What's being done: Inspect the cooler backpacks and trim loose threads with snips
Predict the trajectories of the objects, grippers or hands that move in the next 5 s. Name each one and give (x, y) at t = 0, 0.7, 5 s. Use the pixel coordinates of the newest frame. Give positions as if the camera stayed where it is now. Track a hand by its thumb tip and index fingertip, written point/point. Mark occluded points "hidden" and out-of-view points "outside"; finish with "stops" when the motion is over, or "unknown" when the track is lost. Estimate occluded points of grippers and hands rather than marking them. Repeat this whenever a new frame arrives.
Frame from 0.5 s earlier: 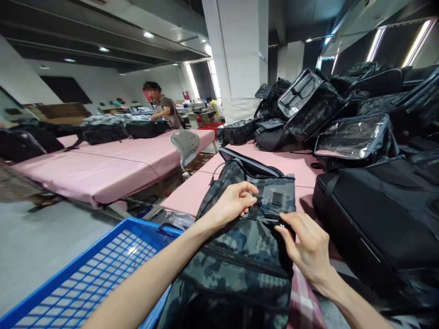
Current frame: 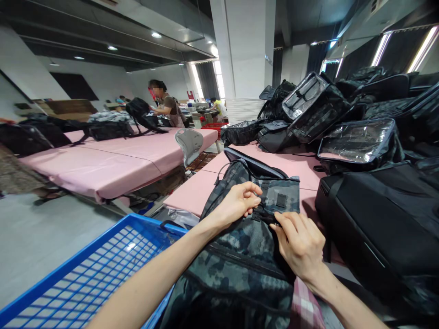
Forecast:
small thread snips: (270, 218) (269, 217) outside
right hand: (276, 223)/(275, 215) (274, 222)/(272, 217) (420, 242)/(414, 241)

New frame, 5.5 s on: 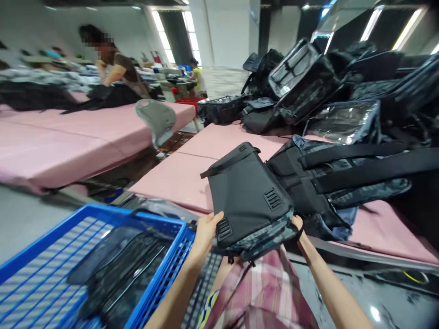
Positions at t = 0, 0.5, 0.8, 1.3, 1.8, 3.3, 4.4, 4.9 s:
camouflage cooler backpack with black base: (274, 196) (241, 180) (245, 178) (248, 183) (251, 186) (252, 198) stops
small thread snips: (356, 204) (319, 188) (289, 208) (296, 208) (306, 210) (291, 210) stops
left hand: (226, 214)/(223, 222) (245, 219)/(245, 220) (227, 208)/(231, 211) (182, 182)/(184, 178) (201, 186)/(205, 189) (267, 202)/(268, 198) stops
right hand: (285, 207)/(285, 204) (305, 186)/(303, 188) (281, 205)/(286, 199) (288, 208)/(293, 203) (299, 210)/(300, 204) (293, 214)/(294, 210) stops

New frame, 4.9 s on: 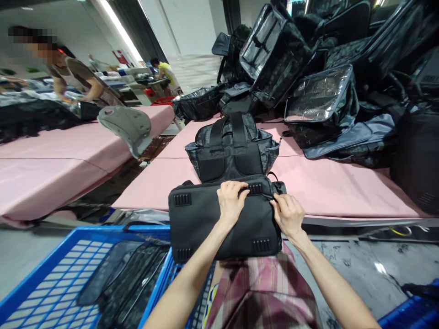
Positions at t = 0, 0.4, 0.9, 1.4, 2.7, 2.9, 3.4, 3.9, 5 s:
small thread snips: (270, 196) (267, 197) (267, 198) (270, 189) (279, 183) (278, 186) (281, 188) (274, 185) (278, 185)
left hand: (247, 190)/(247, 186) (246, 190)/(247, 186) (247, 190)/(246, 186) (257, 184)/(257, 182) (250, 185)/(252, 185) (263, 190)/(258, 182) (251, 174)/(254, 179) (253, 176)/(257, 179) (264, 186)/(264, 187)
right hand: (273, 200)/(274, 195) (270, 201)/(271, 199) (271, 203)/(272, 199) (274, 194)/(274, 191) (277, 187)/(276, 184) (278, 189)/(277, 185) (280, 190)/(280, 186) (273, 190)/(273, 186) (279, 188)/(278, 184)

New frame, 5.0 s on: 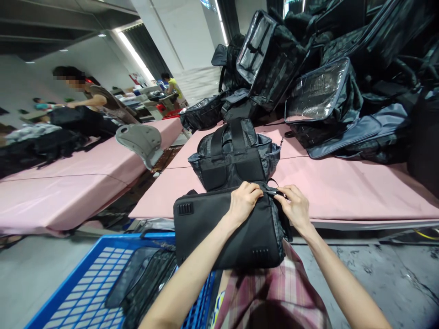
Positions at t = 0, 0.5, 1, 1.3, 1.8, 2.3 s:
small thread snips: (276, 191) (274, 195) (285, 189) (281, 187) (280, 190) (282, 191)
left hand: (261, 193)/(261, 194) (231, 177)/(242, 191) (242, 184)/(247, 191) (227, 187)/(228, 186) (226, 193)/(229, 194) (226, 194)/(228, 196)

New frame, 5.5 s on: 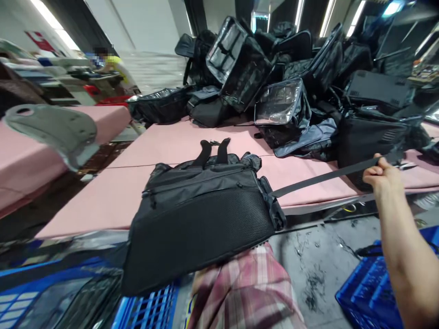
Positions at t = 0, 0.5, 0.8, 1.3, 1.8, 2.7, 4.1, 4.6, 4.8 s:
small thread snips: hidden (274, 196) (260, 217) (265, 202) (252, 205) (267, 189) (250, 195) (244, 197) (244, 196)

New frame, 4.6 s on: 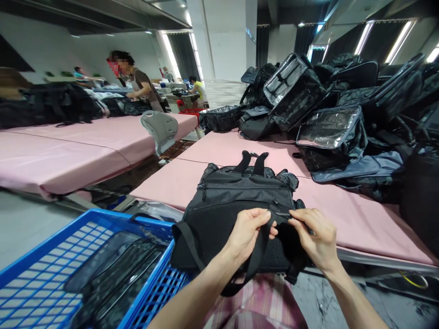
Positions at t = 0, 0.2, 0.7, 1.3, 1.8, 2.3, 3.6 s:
small thread snips: (284, 215) (285, 215) (280, 216) (290, 214) (296, 219) (285, 219) (306, 220)
left hand: (275, 213)/(272, 219) (275, 214)/(274, 217) (275, 219)/(277, 223) (276, 221)/(277, 222) (273, 224)/(274, 223) (274, 223)/(274, 225) (273, 210)/(263, 207)
right hand: (293, 220)/(290, 216) (294, 219)/(292, 212) (290, 222)/(286, 215) (292, 220)/(290, 214) (287, 221)/(290, 208) (291, 226)/(287, 221) (299, 218)/(303, 212)

